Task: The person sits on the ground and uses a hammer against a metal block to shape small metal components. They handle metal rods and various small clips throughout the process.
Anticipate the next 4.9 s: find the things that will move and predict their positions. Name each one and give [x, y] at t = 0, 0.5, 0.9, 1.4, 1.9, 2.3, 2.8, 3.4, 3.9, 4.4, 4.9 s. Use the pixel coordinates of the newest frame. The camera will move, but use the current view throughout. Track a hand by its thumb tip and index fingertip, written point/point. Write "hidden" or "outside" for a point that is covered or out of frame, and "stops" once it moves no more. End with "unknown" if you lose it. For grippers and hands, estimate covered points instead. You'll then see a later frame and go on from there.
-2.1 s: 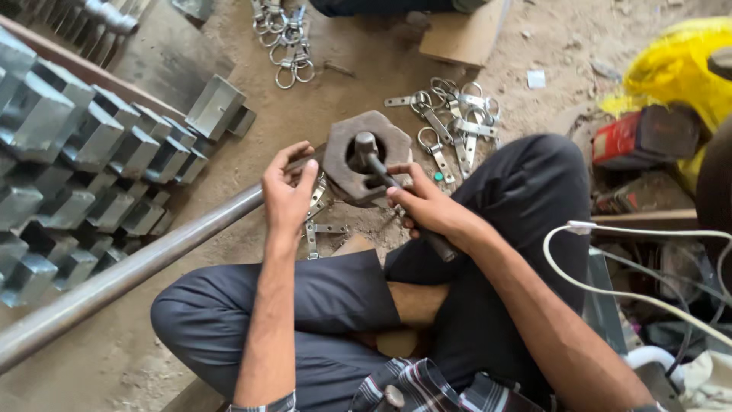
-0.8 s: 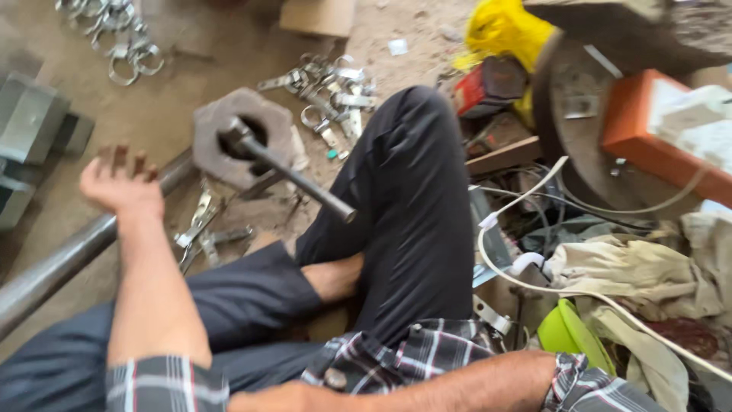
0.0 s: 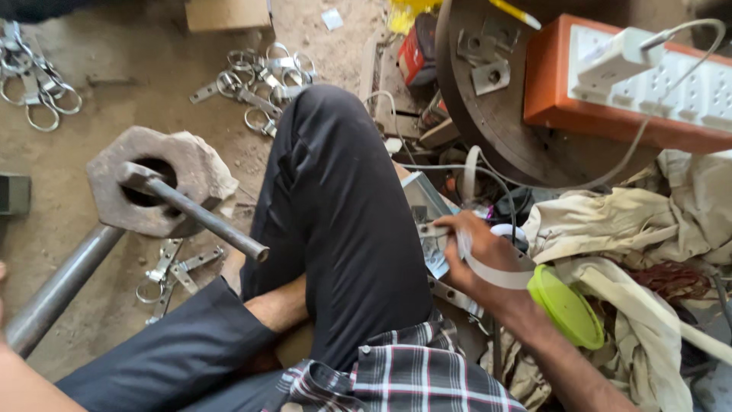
steel hammer: [189, 208] [189, 208] [189, 208] [189, 208] [189, 208] [189, 208] [179, 217] [215, 221] [218, 218] [188, 232] [169, 223]
small bent metal clip with a hole: [430, 232] [426, 228] [432, 228] [434, 258] [196, 298] [186, 264] [113, 238] [121, 238] [104, 243] stops
left hand: [30, 281]/[32, 255] [50, 306]/[29, 270] [65, 304]/[36, 269] [85, 294]/[60, 255] [156, 269]/[221, 245] [212, 267]/[213, 223] [143, 217]/[127, 208] [147, 210]/[109, 204] [117, 222]/[113, 209] [139, 247]/[134, 223] [64, 279]/[55, 256]
right hand: [452, 243]/[440, 226] [427, 242]/[432, 216] [435, 243]/[434, 216] [424, 269]/[430, 259] [224, 304]/[214, 290] [231, 274]/[211, 262] [242, 241]/[194, 209] [217, 253]/[210, 205] [234, 246]/[220, 207] [229, 267]/[197, 224] [212, 266]/[192, 269]

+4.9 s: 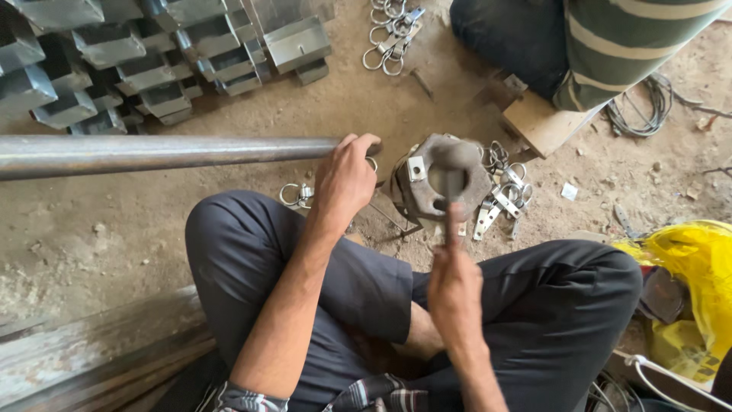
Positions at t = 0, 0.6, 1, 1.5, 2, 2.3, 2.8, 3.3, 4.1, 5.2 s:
steel hammer: [453, 200] [460, 203] [525, 171] [487, 174] [476, 165] [478, 160] [500, 170] [454, 223] [428, 212] [510, 214]
hexagonal metal block: [445, 177] [445, 177] [440, 180] [436, 181] [427, 186] [430, 185] [441, 183] [442, 189] stops
small bent metal clip with a hole: [416, 169] [416, 169] [414, 173] [409, 174] [404, 185] [409, 185] [417, 176] [411, 164] stops
left hand: [365, 156]/[374, 141] [396, 178]/[398, 172] [414, 164]/[395, 155] [421, 180]/[395, 168] [421, 196]/[386, 175] [428, 197]/[393, 184] [422, 189]/[407, 153] [384, 133]/[374, 116] [345, 137]/[351, 109] [350, 185]/[343, 175]
right hand: [439, 246]/[433, 235] [452, 243]/[474, 205] [517, 184]/[509, 183] [483, 187]/[476, 192] [473, 182]/[472, 188] [476, 175]/[476, 178] [491, 197]/[485, 192] [444, 245]/[465, 205] [425, 251]/[439, 205] [499, 226]/[522, 194]

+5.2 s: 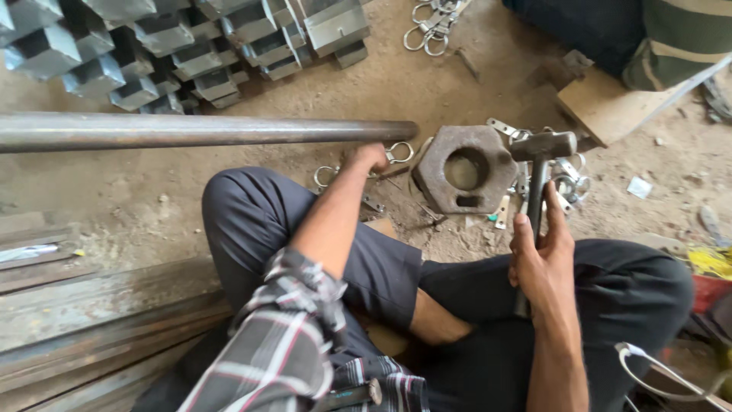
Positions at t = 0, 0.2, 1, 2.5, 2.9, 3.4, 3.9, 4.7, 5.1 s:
steel hammer: [535, 204] [529, 180] [521, 175] [585, 267] [589, 263] [581, 257] [576, 257] [563, 258] [565, 269]
small bent metal clip with a hole: [428, 147] [428, 147] [428, 147] [428, 147] [428, 147] [428, 147] [486, 217] [478, 223] [478, 223]
short steel chisel: [349, 397] [349, 397] [349, 397] [349, 397] [349, 397] [349, 397] [349, 397] [349, 397] [362, 411]
left hand: [381, 167]/[376, 157] [373, 175]/[368, 168] [364, 171]/[350, 155] [488, 248]/[483, 219] [462, 261]/[484, 247] [454, 300]/[489, 288] [488, 224]/[487, 210] outside/[353, 409] outside
right hand: [518, 215]/[551, 182] [513, 209]/[539, 174] [515, 221]/[542, 189] [546, 257]/[580, 220] [551, 254]/[580, 220] [550, 247]/[578, 213] [544, 247]/[573, 215] [540, 253]/[566, 216] [534, 259]/[566, 222]

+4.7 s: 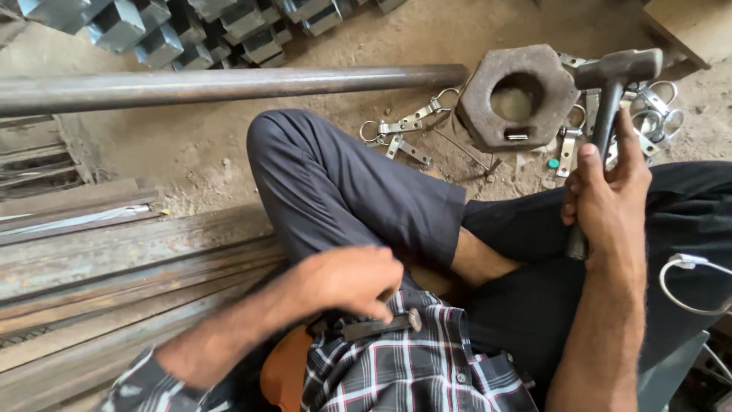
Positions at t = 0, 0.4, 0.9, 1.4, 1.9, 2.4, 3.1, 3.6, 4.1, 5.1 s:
steel hammer: [600, 132] [600, 141] [570, 141] [597, 151] [597, 151] [597, 151] [542, 121] [656, 140] [710, 151] hidden
short steel chisel: [382, 326] [397, 314] [451, 284] [445, 53] [395, 57] [388, 58] [493, 22] [548, 52] [555, 49] [566, 64]
left hand: [386, 324]/[382, 302] [377, 340]/[374, 312] [442, 281]/[440, 273] [427, 32]/[442, 44] [392, 40]/[401, 50] [384, 45]/[393, 53] [486, 6]/[485, 0] [556, 64]/[551, 51] [561, 68]/[552, 56] [565, 95]/[568, 67]
right hand: [582, 146]/[618, 105] [573, 151]/[617, 109] [551, 153]/[559, 115] [669, 155]/[659, 126] [381, 262]/[384, 242] [395, 256]/[404, 246] [550, 144]/[582, 136] [640, 171]/[650, 145] [676, 180]/[698, 148] unknown

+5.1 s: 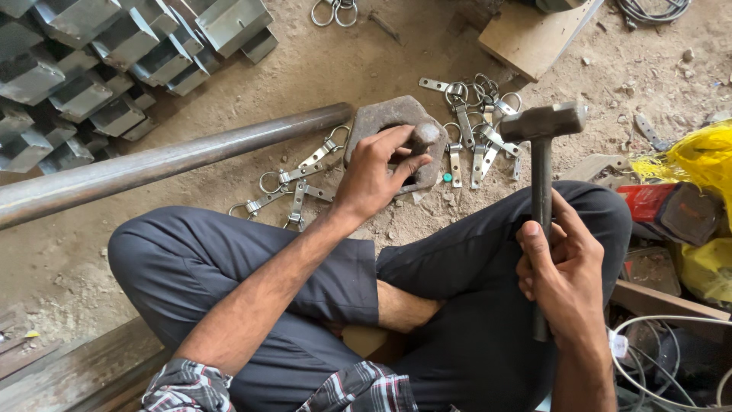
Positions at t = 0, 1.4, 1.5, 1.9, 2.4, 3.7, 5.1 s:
steel hammer: hidden [531, 202] [544, 208] [534, 207] [545, 210] [522, 230] [482, 153]
short steel chisel: [420, 144] [427, 154] [426, 155] [426, 152] [423, 159] [392, 131] [338, 138]
left hand: [431, 161]/[428, 134] [436, 171]/[428, 141] [436, 169]/[428, 140] [438, 171]/[426, 142] [433, 173]/[425, 144] [396, 140]/[392, 123] [368, 142]/[356, 142]

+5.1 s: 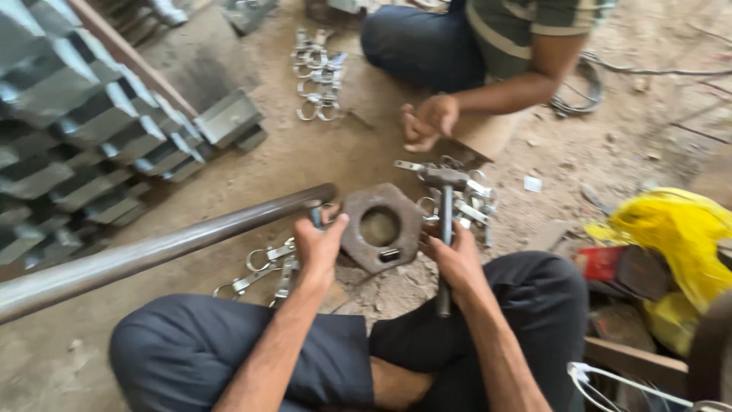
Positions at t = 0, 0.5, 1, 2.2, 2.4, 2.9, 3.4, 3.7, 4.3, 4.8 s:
steel hammer: [446, 223] [432, 228] [416, 257] [410, 265] [410, 265] [410, 265] [410, 265] [410, 265] [406, 261] [399, 260]
short steel chisel: [316, 215] [329, 208] [332, 207] [304, 200] [302, 200] [305, 197] [310, 197] [313, 197] [334, 202] [329, 206]
bunch of flat metal plates with holes: hidden hidden hidden [723, 342] [729, 338] [671, 244] [455, 124] [445, 122] hidden hidden
left hand: [344, 218]/[332, 219] [345, 205]/[338, 198] [348, 205]/[340, 197] [323, 198]/[318, 192] [322, 198]/[317, 190] [323, 192]/[319, 186] [329, 192]/[325, 187] [332, 191]/[329, 187] [346, 199]/[350, 193] [342, 205]/[345, 196]
right hand: [429, 239]/[429, 221] [419, 246]/[424, 228] [405, 273]/[413, 249] [693, 323]/[713, 320] [723, 331]/[728, 322] [666, 214]/[654, 205] [453, 99]/[448, 103] [462, 97]/[453, 92] [400, 241]/[418, 213] [395, 230]/[407, 232]

